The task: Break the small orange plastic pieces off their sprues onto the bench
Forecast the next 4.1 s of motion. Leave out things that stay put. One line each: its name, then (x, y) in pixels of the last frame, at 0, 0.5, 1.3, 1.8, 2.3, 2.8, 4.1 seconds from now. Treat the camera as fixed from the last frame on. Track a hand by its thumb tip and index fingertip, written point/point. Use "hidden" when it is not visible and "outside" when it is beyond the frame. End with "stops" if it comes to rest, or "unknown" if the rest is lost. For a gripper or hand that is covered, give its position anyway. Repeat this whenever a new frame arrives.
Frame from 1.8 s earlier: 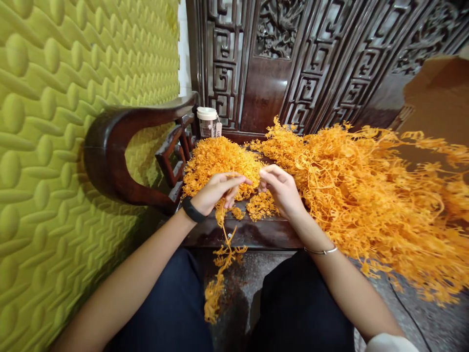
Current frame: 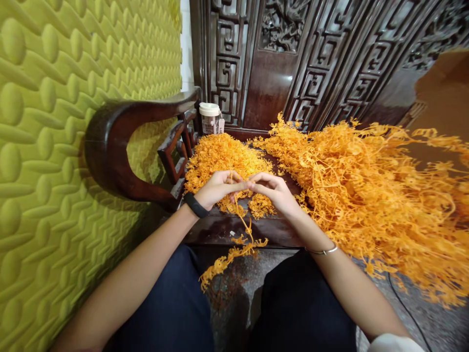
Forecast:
orange plastic branching sprue: (243, 242) (247, 243) (241, 248) (240, 247) (239, 247) (249, 248) (278, 289)
left hand: (253, 184)/(243, 186) (255, 191)/(253, 194) (254, 193)/(245, 200) (261, 194)/(248, 204) (262, 195)/(249, 203) (257, 189)/(253, 192) (263, 258)/(297, 261)
right hand: (249, 186)/(250, 187) (253, 184)/(254, 187) (256, 189)/(255, 196) (256, 193)/(259, 197) (264, 192)/(272, 192) (261, 172)/(262, 170) (252, 182)/(249, 178)

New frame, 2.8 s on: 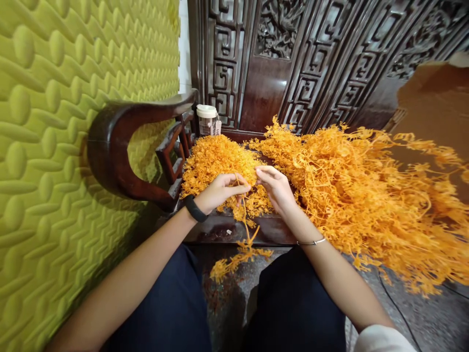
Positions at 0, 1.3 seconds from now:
orange plastic branching sprue: (245, 244) (270, 275)
left hand: (253, 188)/(249, 192) (257, 248)/(288, 251)
right hand: (257, 172)/(257, 170) (249, 182)/(245, 178)

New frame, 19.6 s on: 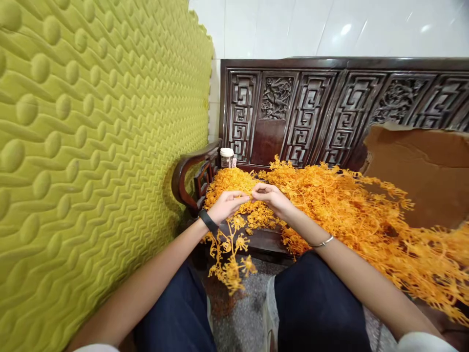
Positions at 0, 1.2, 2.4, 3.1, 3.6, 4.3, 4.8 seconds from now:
orange plastic branching sprue: (232, 249) (224, 257) (231, 225) (259, 226) (280, 228) (258, 231) (249, 233)
left hand: (253, 198)/(250, 204) (260, 211)/(265, 220) (232, 181)/(237, 189) (263, 201)/(258, 202) (286, 207)/(281, 211) (265, 194)/(255, 208) (261, 194)/(253, 205)
right hand: (251, 196)/(254, 196) (293, 171)/(299, 172) (235, 195)/(235, 204) (252, 189)/(261, 190) (275, 196)/(284, 202) (255, 196)/(257, 195) (251, 193)/(256, 196)

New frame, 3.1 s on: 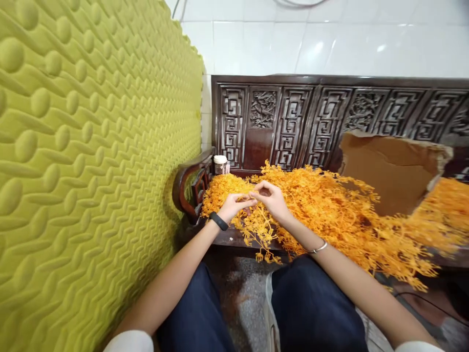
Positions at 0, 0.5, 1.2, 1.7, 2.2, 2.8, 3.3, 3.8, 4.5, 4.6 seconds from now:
orange plastic branching sprue: (258, 225) (276, 226) (258, 229) (249, 233) (245, 235) (233, 228) (230, 244) (231, 247) (211, 245) (208, 246)
left hand: (259, 203)/(255, 204) (279, 207)/(275, 211) (261, 196)/(254, 210) (258, 196)/(251, 207) (252, 201)/(246, 211) (235, 192)/(236, 193) (237, 201)/(237, 199) (232, 205)/(229, 202) (228, 209)/(221, 211) (229, 214)/(223, 214)
right hand: (249, 193)/(257, 194) (270, 198)/(278, 202) (253, 199)/(254, 198) (248, 196)/(253, 199) (247, 196)/(249, 200) (235, 182)/(234, 182) (250, 178)/(249, 178) (245, 184)/(244, 184) (237, 193)/(233, 193) (234, 199)/(230, 200)

